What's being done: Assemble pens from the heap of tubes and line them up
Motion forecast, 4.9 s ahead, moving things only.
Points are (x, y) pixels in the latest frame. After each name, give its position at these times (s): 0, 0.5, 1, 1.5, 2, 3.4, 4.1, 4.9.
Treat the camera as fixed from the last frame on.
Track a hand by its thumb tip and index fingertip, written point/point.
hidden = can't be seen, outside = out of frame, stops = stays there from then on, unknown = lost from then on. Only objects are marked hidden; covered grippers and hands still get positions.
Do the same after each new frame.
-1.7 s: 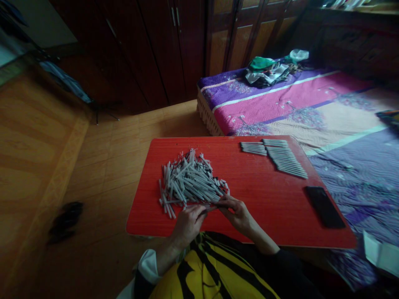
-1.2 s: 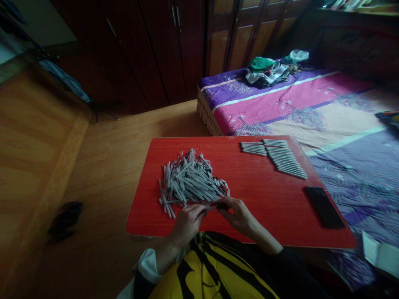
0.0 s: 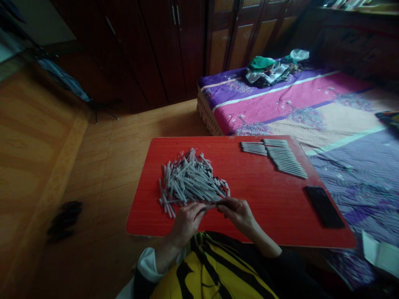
grey pen: (210, 206) (211, 205) (213, 207) (217, 207) (221, 217) (206, 212) (220, 204) (223, 207)
left hand: (203, 211)/(208, 209) (205, 210)/(208, 209) (208, 211)/(212, 210) (210, 213)/(214, 212) (214, 221)/(218, 220) (206, 204)/(202, 201) (210, 196)/(206, 192) (214, 199)/(211, 199)
right hand: (218, 207)/(215, 206) (221, 206)/(217, 202) (223, 204)/(222, 210) (227, 206)/(224, 209) (230, 213)/(230, 222) (232, 191)/(232, 197) (231, 213)/(229, 210) (232, 214)/(230, 215)

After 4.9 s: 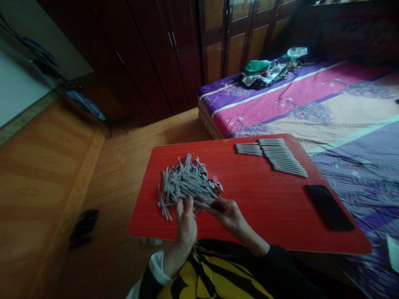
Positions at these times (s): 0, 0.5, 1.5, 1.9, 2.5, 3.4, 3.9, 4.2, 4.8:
grey pen: (201, 203) (205, 204) (248, 157) stops
grey pen: hidden hidden hidden hidden hidden (197, 206) (198, 204) (190, 202) (198, 206)
thin dark pen refill: hidden hidden hidden hidden hidden hidden (205, 199) (209, 192) (210, 189)
left hand: (190, 195)/(191, 196) (199, 198)/(198, 196) unknown
right hand: (208, 209)/(208, 211) (211, 206)/(210, 206) (253, 157)/(251, 159) (252, 154)/(250, 155) (216, 195)/(218, 196) (215, 198)/(215, 198) (203, 202)/(206, 204) (204, 195)/(209, 187) (213, 184)/(232, 168)

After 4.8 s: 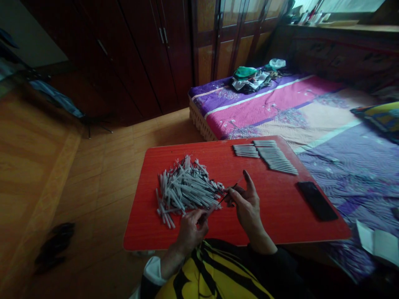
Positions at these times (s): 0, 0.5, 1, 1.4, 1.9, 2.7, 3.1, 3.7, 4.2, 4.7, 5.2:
thin dark pen refill: (227, 194) (227, 194) (221, 201) hidden hidden hidden hidden hidden hidden hidden hidden
left hand: (204, 221)/(209, 217) (206, 221)/(210, 216) (206, 219)/(210, 215) (205, 216)/(208, 211) (203, 215)/(205, 212) (205, 215)/(208, 212) (205, 215)/(209, 212) (206, 215)/(211, 211) stops
right hand: (232, 189)/(246, 171) (231, 190)/(244, 172) (227, 192)/(236, 176) (218, 205)/(213, 197) (237, 204)/(235, 203) (226, 199)/(224, 196) (227, 201)/(223, 196) (227, 203)/(222, 199) (225, 204)/(219, 200) stops

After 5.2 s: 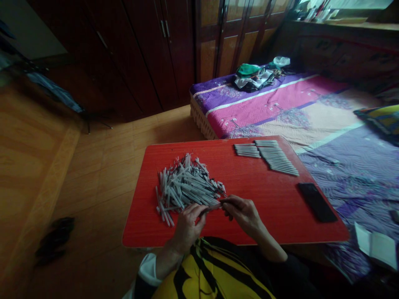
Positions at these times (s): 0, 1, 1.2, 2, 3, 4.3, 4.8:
grey pen: (211, 208) (212, 210) (213, 211) (214, 210) (215, 210) (221, 213) (232, 218)
left hand: (204, 214)/(210, 209) (208, 214)/(213, 212) (209, 215)/(214, 213) (209, 213)/(214, 210) (210, 213)/(215, 210) (212, 218)/(218, 214) (219, 222)/(225, 218)
right hand: (224, 204)/(219, 203) (224, 207)/(221, 207) (225, 208)/(222, 208) (225, 205)/(222, 206) (226, 205)/(225, 210) (229, 207)/(225, 212) (237, 208)/(237, 219)

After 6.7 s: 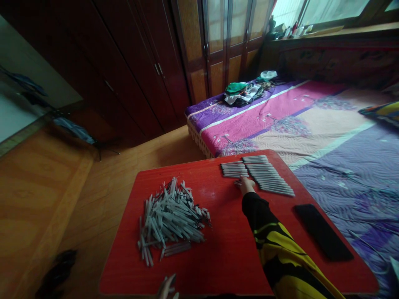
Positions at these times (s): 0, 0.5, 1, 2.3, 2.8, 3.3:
thin dark pen refill: hidden hidden hidden hidden (212, 225) (213, 238)

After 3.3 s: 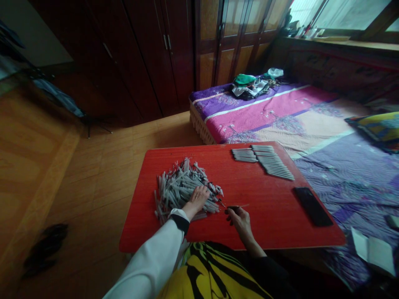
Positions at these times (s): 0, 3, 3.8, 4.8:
grey pen tube: hidden (203, 207) (208, 214) (210, 213)
thin dark pen refill: (237, 207) (221, 194) hidden hidden
left hand: (207, 195)/(209, 196) (203, 209)/(205, 206) (209, 218)/(212, 214) (210, 217)/(213, 215)
right hand: (229, 209)/(227, 209) (229, 190)/(226, 187) (219, 198)/(219, 201) (217, 212)/(213, 209)

